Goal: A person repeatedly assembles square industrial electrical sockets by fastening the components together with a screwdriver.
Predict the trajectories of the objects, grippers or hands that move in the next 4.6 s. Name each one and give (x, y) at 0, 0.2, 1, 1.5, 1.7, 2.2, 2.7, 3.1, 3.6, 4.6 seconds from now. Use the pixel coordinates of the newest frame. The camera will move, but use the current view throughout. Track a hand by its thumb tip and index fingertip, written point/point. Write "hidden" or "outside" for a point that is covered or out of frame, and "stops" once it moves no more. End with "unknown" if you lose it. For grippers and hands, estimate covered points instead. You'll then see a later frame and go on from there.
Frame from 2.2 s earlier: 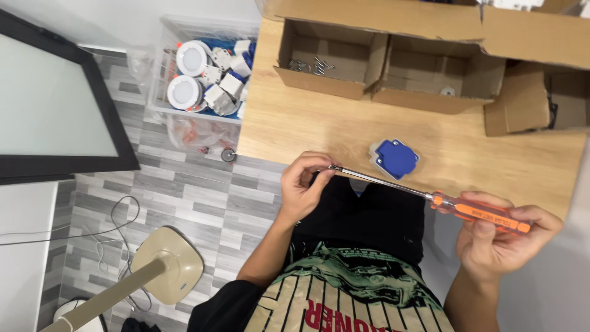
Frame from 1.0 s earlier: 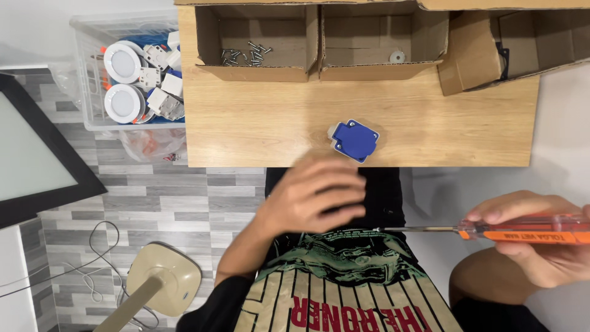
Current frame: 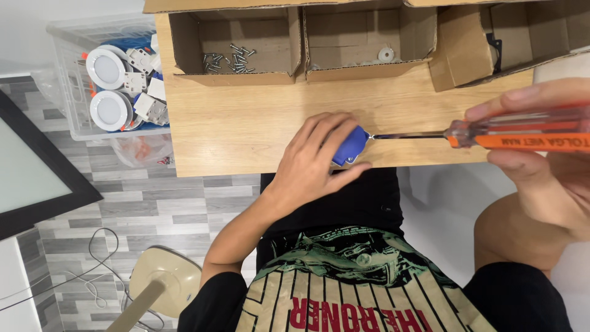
orange-handled screwdriver: (470, 135) (471, 129) (460, 142) (446, 146) (462, 143) (461, 150) (451, 158) (455, 153) (454, 152) (465, 183)
small metal screw: (372, 136) (373, 134) (398, 132) (403, 133) hidden hidden hidden hidden hidden hidden
left hand: (374, 168)/(357, 127) (368, 173)/(347, 120) (360, 165)/(348, 124) stops
right hand: (504, 148)/(513, 100) (487, 140)/(508, 92) (384, 192)/(456, 99) (402, 151)/(430, 105) (405, 173)/(439, 84) (436, 120)/(434, 123) (465, 160)/(418, 128) (421, 183)/(425, 117) (410, 165)/(428, 113) (490, 162)/(413, 168)

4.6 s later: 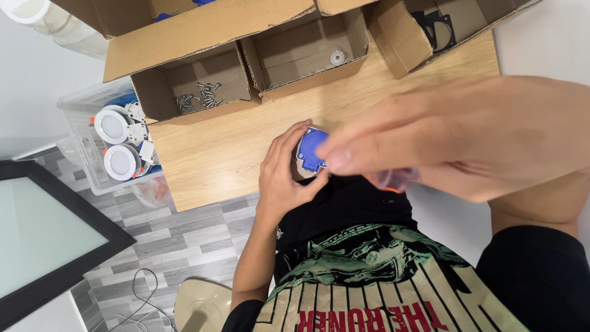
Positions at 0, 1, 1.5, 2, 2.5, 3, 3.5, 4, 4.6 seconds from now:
orange-handled screwdriver: (389, 178) (371, 162) (373, 158) (361, 157) (364, 146) (370, 151) (356, 149) (361, 135) (380, 121)
left hand: (330, 170)/(308, 133) (332, 169)/(308, 133) (331, 169)/(308, 133) (341, 179)/(308, 132) (332, 170)/(308, 133) (331, 169)/(308, 133) (332, 171)/(308, 133) (331, 171)/(308, 134) (331, 176)/(309, 140)
right hand: (413, 152)/(334, 174) (344, 163)/(338, 143) (397, 162)/(332, 135) (319, 194)/(325, 128) (349, 168)/(340, 131) (386, 161)/(325, 140) (329, 164)/(324, 127) (339, 167)/(345, 109) (354, 142)/(346, 154)

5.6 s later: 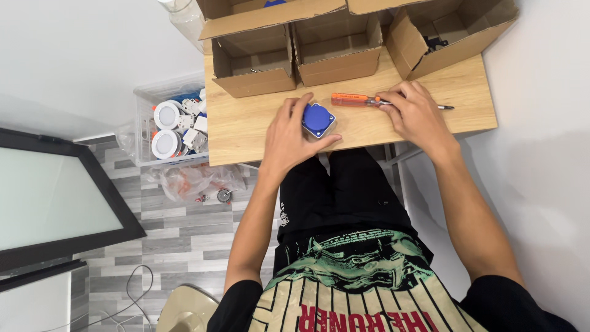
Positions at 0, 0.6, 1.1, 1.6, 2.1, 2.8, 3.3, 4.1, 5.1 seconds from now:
assembled blue and white socket: (317, 121) (333, 141) (327, 156) (316, 168) (321, 183) (319, 169) (314, 164) (278, 195) (191, 134)
left hand: (340, 144)/(313, 98) (346, 166)/(338, 130) (320, 166)/(326, 131) (309, 162)/(325, 145) (309, 166)/(334, 169) (325, 182)/(315, 159) (318, 182)/(315, 159) (271, 181)/(293, 178) (171, 130)/(180, 128)
right hand: (382, 113)/(382, 103) (360, 137)/(349, 111) (337, 177)/(339, 145) (328, 181)/(319, 185) (312, 199)/(303, 185) (326, 195)/(330, 150) (327, 176)/(331, 140) (295, 204)/(276, 210) (315, 155)/(315, 154)

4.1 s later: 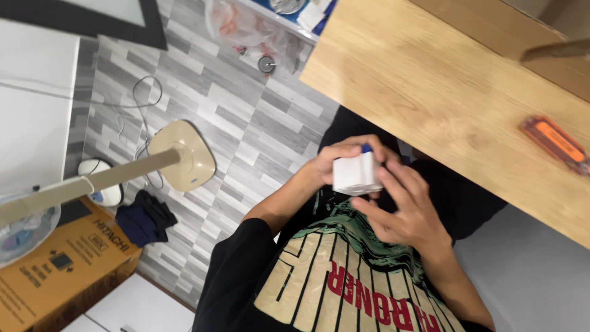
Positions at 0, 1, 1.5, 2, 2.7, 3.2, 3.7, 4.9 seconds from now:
assembled blue and white socket: (358, 172) outside hidden hidden hidden hidden hidden hidden
blue socket cover with black insert: hidden hidden hidden hidden hidden outside outside (517, 171)
left hand: (364, 152)/(388, 164) outside unknown
right hand: (375, 204)/(353, 205) (445, 172)/(446, 168) (451, 179)/(450, 181) (449, 185)/(452, 186) (447, 185)/(449, 185) (444, 182)/(446, 185) (556, 203)/(551, 198) outside

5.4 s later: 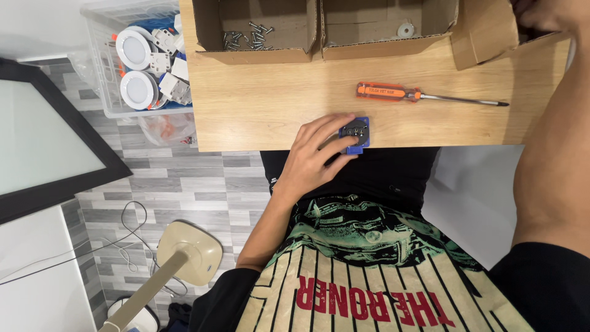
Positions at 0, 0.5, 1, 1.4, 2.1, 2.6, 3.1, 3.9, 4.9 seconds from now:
black square gasket: hidden hidden (531, 93) (357, 152) (352, 132) (352, 131) (352, 132) (350, 137) (348, 141)
left hand: (359, 157)/(357, 146) (361, 159)/(344, 140) (344, 162)/(323, 132) (347, 165)/(346, 154) (340, 141)/(346, 144) (340, 139)/(347, 143) (344, 143)/(347, 144) (339, 149)/(342, 149) (352, 157)/(339, 143)
right hand: (516, 32)/(506, 42) (535, 44)/(531, 35) (572, 118)/(546, 108) (372, 155)/(370, 164) (369, 141)/(366, 144) (368, 140)/(364, 143) (365, 138)/(362, 137) (366, 145)/(360, 149) (362, 155)/(360, 154)

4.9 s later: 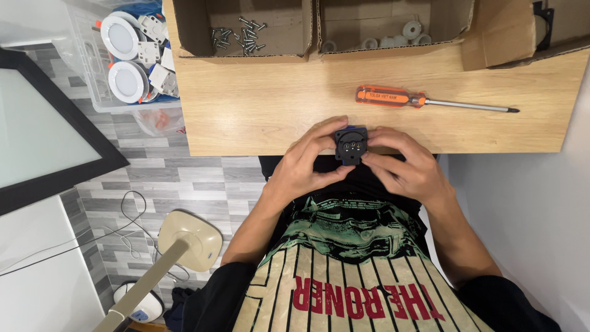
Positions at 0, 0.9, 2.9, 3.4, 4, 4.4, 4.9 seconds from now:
blue socket cover with black insert: (351, 146) (365, 164) (320, 132) (297, 128) (288, 136) (298, 142) (334, 144)
black square gasket: (351, 148) (364, 164) (322, 130) (298, 126) (288, 135) (299, 140) hidden
white socket housing: hidden hidden hidden (457, 102) (340, 143) (337, 137) (353, 139)
left hand: (356, 165)/(341, 151) (357, 180)/(363, 148) (333, 156)/(323, 116) (311, 157)/(286, 107) (271, 156)/(273, 124) (312, 166)/(290, 124) (341, 167)/(341, 144)
right hand: (366, 162)/(364, 161) (384, 161)/(380, 153) unknown

